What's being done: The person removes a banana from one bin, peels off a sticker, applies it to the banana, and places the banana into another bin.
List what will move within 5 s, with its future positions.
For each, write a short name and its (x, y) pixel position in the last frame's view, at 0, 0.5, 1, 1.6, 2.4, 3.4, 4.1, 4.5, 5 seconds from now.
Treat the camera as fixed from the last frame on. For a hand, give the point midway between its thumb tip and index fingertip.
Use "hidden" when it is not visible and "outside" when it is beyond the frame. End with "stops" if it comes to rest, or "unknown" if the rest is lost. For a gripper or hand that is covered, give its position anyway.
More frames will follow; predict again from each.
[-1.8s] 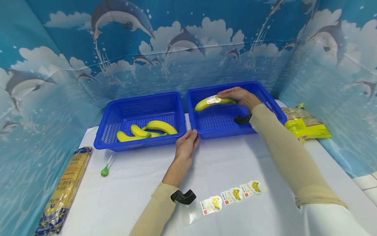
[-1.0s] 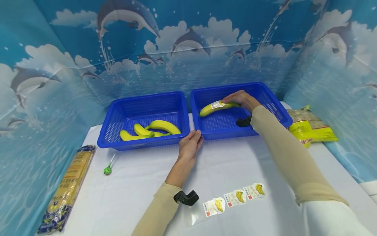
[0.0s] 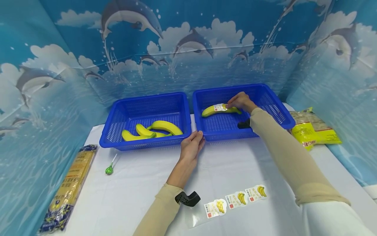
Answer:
left hand: (207, 131) (207, 131) (209, 137) (207, 156) (167, 147) (104, 139) (104, 142) stops
right hand: (233, 106) (234, 101) (232, 94) (220, 107) (200, 128) (186, 134) (186, 134) (186, 135) (178, 128)

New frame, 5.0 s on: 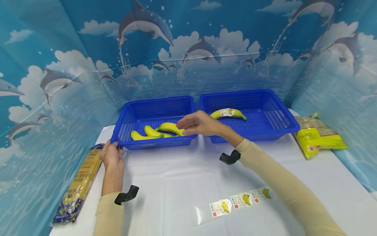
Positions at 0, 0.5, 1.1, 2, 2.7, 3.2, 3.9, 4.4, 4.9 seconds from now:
yellow banana: (171, 127) (171, 127) (171, 127) (173, 121) (173, 121) (172, 122) (170, 118) (169, 108) (177, 112)
right hand: (186, 129) (173, 123) (167, 116) (173, 114) (176, 116) (175, 121) (173, 117) (171, 107) (179, 110)

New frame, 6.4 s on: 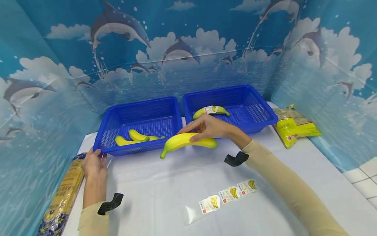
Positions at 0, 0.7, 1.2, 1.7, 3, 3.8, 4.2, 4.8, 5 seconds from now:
yellow banana: (188, 140) (202, 159) (203, 166) (204, 168) stops
left hand: (102, 148) (102, 148) (103, 148) (103, 148) (112, 144) (191, 208) (191, 211) (197, 214) (199, 211)
right hand: (190, 137) (203, 157) (205, 165) (205, 167) (214, 161) (217, 166) (217, 167) (216, 165) (217, 161)

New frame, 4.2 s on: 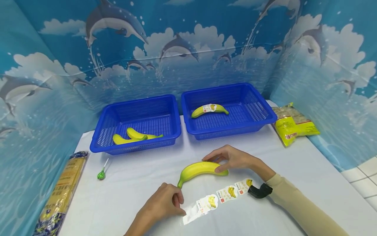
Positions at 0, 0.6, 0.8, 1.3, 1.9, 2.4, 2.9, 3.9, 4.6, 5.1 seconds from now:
sticker backing strip: (219, 198) (221, 200) (221, 199) (217, 192) (216, 189) (218, 188) (218, 187) (218, 187) stops
white sticker with banana picture: (207, 203) (210, 206) (210, 204) (208, 195) (207, 189) (209, 188) (211, 186) stops
left hand: (189, 211) (195, 213) (197, 210) (200, 201) (200, 194) (204, 186) (206, 182) stops
right hand: (215, 166) (215, 164) (215, 160) (213, 171) (209, 184) (209, 182) (210, 181) (210, 183) (212, 183) (214, 184)

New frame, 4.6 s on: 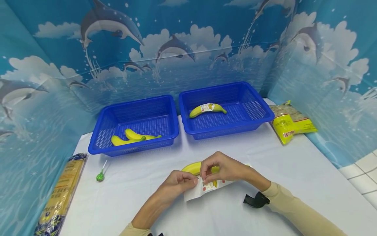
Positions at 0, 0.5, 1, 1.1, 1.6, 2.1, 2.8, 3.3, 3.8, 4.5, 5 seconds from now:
sticker backing strip: (217, 183) (217, 183) (218, 185) (217, 185) (221, 191) stops
white sticker with banana picture: (210, 184) (210, 185) (212, 185) (212, 185) (216, 184) (216, 183) (215, 184) (213, 186) (207, 181) (202, 174) (199, 170)
left hand: (204, 183) (203, 182) (203, 182) (203, 182) (202, 186) (204, 194) (210, 193) (210, 189) (204, 183) (198, 177) (195, 174)
right hand: (210, 182) (211, 183) (213, 181) (212, 180) (213, 179) (213, 178) (210, 179) (209, 181) (213, 175) (213, 169) (209, 165)

